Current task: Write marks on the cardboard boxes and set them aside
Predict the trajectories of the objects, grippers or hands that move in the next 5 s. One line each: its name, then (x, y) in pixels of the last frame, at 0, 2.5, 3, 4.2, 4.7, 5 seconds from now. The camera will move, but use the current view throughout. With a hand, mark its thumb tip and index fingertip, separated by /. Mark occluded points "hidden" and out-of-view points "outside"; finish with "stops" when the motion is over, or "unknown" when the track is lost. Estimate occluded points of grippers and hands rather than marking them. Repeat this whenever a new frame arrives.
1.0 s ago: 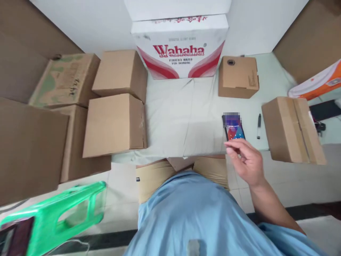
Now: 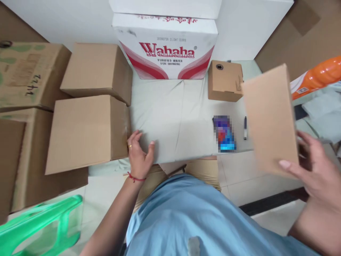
taped brown cardboard box: hidden (173, 137) (163, 142) (153, 124) (166, 124) (167, 146)

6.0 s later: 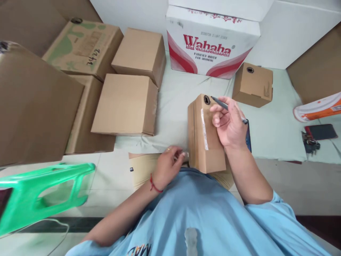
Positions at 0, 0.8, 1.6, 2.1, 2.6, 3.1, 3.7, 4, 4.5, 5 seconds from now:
taped brown cardboard box: (205, 135) (200, 126) (199, 125) (199, 126) (199, 126) (199, 126) (199, 127) (201, 128) (201, 126) (202, 123)
black and white pen: (229, 110) (213, 82) (209, 83) (208, 83) (204, 83) (204, 83) (206, 84) (242, 117) (270, 142) (262, 129)
black smartphone: (248, 136) (248, 136) (248, 136) (248, 136) (248, 136) (248, 136) (248, 136) (248, 136) (248, 136) (240, 133)
left hand: (188, 154)/(184, 153) (217, 146)/(220, 134) (216, 143)/(219, 132) (216, 143)/(219, 133) (216, 143)/(219, 133) (215, 143)/(219, 133) (215, 143)/(219, 133) (216, 144)/(219, 134) (215, 143)/(220, 128) (215, 150)/(220, 133)
right hand: (230, 98)/(219, 101) (206, 86)/(204, 96) (207, 91)/(205, 98) (205, 90)/(202, 96) (199, 89)/(198, 95) (199, 92)/(198, 100) (201, 93)/(201, 101) unknown

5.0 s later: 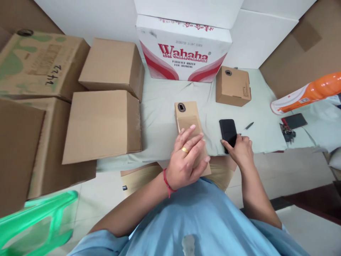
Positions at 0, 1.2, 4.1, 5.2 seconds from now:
taped brown cardboard box: (190, 133) hidden (173, 148) (174, 133)
flat cardboard box with round logo: (233, 86) (233, 86) (232, 94) (204, 101)
black smartphone: (229, 134) (185, 127) (215, 139) (215, 139)
left hand: (206, 159)/(209, 143) (198, 175)/(203, 175) (168, 177)/(161, 162) (175, 174)/(167, 154)
right hand: (223, 140)/(236, 137) (177, 141)/(198, 125) (239, 98)/(244, 97) (213, 144)/(201, 122)

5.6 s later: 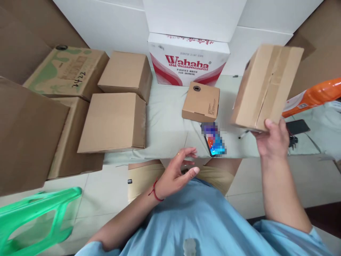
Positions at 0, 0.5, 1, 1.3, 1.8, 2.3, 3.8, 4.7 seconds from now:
taped brown cardboard box: (266, 88) (237, 97) stops
flat cardboard box with round logo: (201, 102) (201, 102) (196, 101) (169, 113) (167, 146) (175, 148) (191, 147) (182, 147)
left hand: (197, 167)/(197, 151) (170, 154)/(172, 153) (180, 99)/(180, 104) (172, 144)/(148, 130) (158, 166)/(144, 147) (169, 169)/(163, 158) (171, 187)/(164, 154) (165, 155)/(164, 148)
right hand: (261, 122)/(264, 115) (234, 103)/(234, 103) (203, 107)/(203, 111) (189, 139)/(188, 135) (195, 144)/(198, 133) (203, 151)/(202, 137) (207, 152)/(211, 141) (202, 144)/(197, 141)

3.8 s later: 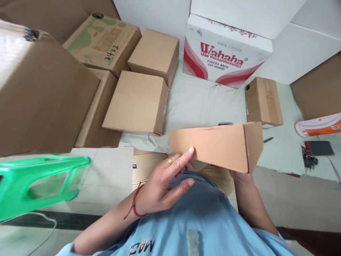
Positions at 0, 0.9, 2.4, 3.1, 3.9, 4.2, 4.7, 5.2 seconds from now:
flat cardboard box with round logo: (217, 146) (201, 143) (201, 151) (197, 140) stops
black and white pen: (267, 140) (267, 140) (267, 140) (264, 142) (268, 143) (210, 121) (211, 124) (209, 125)
left hand: (190, 181)/(195, 148) (183, 147)/(180, 140) (159, 158)/(170, 152) (199, 164)/(203, 151) (203, 162)/(208, 149) (204, 150)/(205, 140) (202, 148)/(204, 137) (200, 147)/(203, 139)
right hand: (227, 154)/(230, 144) (224, 145)/(218, 140) (229, 151)/(227, 146) (269, 148)/(266, 138) (250, 138)/(254, 137) (204, 119)/(202, 121) (201, 121)/(199, 123) (202, 123)/(201, 127)

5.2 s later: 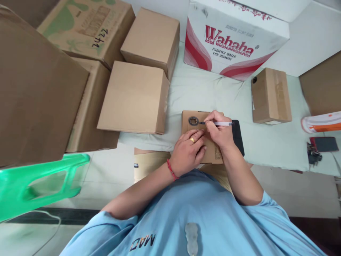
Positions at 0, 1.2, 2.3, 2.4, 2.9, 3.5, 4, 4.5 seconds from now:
flat cardboard box with round logo: (202, 137) (203, 137) (206, 139) (206, 139) (206, 138) (206, 139) (210, 139) (210, 139)
black and white pen: (216, 123) (211, 123) (245, 122) (257, 132) (263, 148) (258, 138) stops
black smartphone: (237, 138) (237, 138) (237, 138) (237, 138) (237, 138) (235, 138) (231, 147) (200, 141)
left hand: (205, 146)/(208, 138) (203, 145)/(208, 139) (201, 144)/(206, 142) (201, 144)/(206, 142) (202, 144)/(207, 141) (202, 145)/(206, 142) (201, 168)/(203, 152) (189, 165)/(189, 150)
right hand: (208, 121)/(206, 125) (200, 120)/(198, 121) (237, 114)/(233, 108) (247, 122)/(245, 117) (264, 151)/(268, 139) (224, 143)/(238, 137) (215, 150)/(234, 137) (188, 148)/(207, 133)

